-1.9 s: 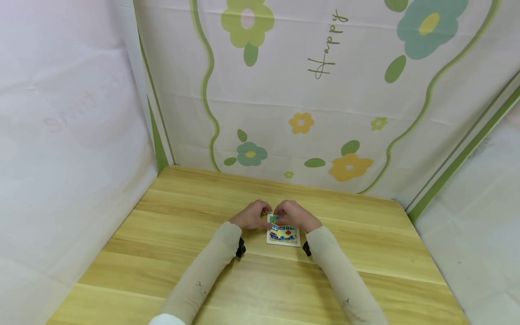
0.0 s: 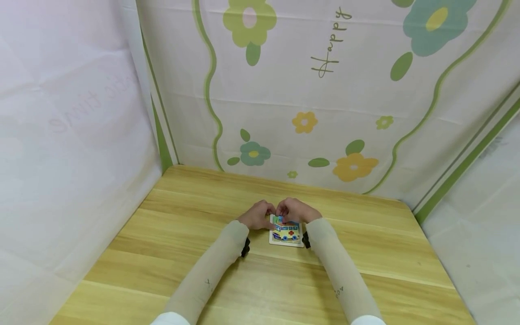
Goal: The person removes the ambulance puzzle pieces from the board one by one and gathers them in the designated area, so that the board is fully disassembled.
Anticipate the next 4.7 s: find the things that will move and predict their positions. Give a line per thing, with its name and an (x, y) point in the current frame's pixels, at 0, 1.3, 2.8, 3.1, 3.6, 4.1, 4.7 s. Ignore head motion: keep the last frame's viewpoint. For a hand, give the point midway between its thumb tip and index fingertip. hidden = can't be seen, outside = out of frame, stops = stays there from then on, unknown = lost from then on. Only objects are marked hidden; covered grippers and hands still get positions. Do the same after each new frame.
green tree puzzle piece: (279, 218) (287, 217) (313, 228) (312, 228) (313, 230) hidden hidden
right hand: (279, 222) (290, 215) (315, 225) (313, 224) (296, 223) (287, 225) (286, 226)

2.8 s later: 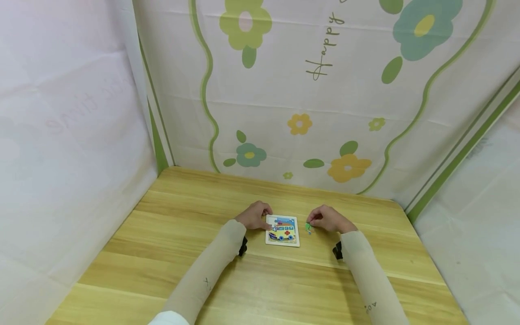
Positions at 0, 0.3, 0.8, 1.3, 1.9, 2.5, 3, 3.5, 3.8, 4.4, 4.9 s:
right hand: (311, 225) (308, 224) (291, 222) (283, 225) stops

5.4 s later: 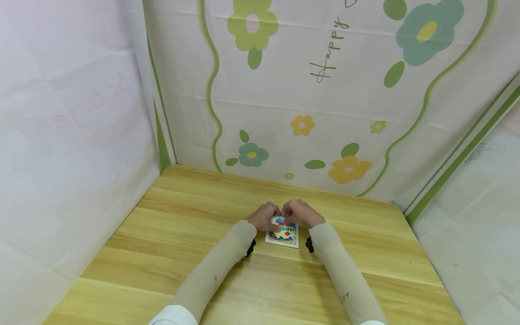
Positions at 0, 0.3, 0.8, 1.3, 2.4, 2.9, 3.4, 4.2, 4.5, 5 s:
blue and red puzzle piece: (281, 220) (281, 220) (283, 220) (294, 221) (331, 227) (326, 229) stops
right hand: (284, 222) (285, 220) (285, 219) (296, 219) (332, 226) (330, 228) (330, 228) (327, 227) (316, 227) (298, 226)

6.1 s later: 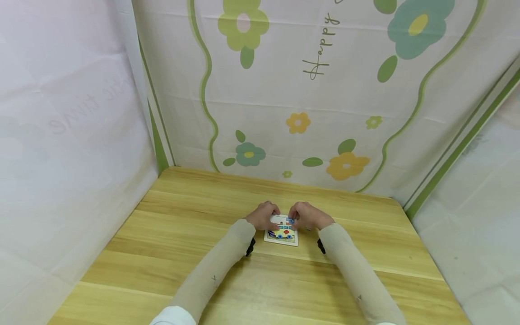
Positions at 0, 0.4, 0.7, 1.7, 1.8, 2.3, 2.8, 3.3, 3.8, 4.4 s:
light blue corner puzzle piece: (290, 221) (290, 221) (291, 222) (291, 222) (292, 221) (292, 222) (303, 222) (332, 227) (342, 231) (342, 230)
right hand: (291, 227) (291, 226) (292, 227) (292, 224) (292, 222) (292, 219) (303, 220) (333, 225) (345, 229) (344, 229)

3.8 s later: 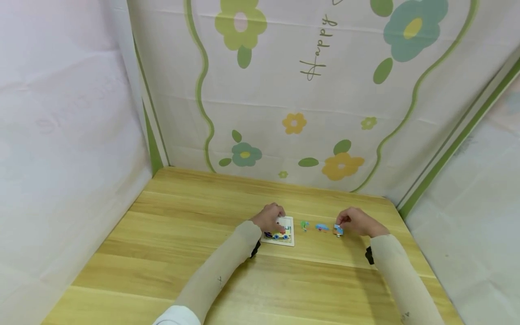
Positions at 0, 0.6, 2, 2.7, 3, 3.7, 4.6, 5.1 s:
left hand: (286, 225) (286, 226) (275, 227) (269, 228) stops
right hand: (341, 229) (340, 228) (293, 228) (271, 231) (271, 231) (272, 230) stops

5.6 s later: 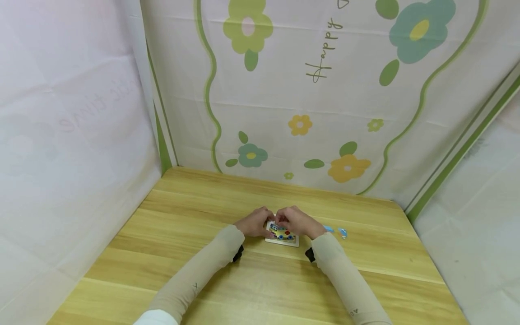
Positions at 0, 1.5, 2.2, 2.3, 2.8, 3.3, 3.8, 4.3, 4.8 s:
ambulance windshield puzzle piece: (275, 227) (310, 237) stops
right hand: (277, 227) (315, 234) (315, 237) (314, 237) (315, 236) (302, 229) (286, 225) stops

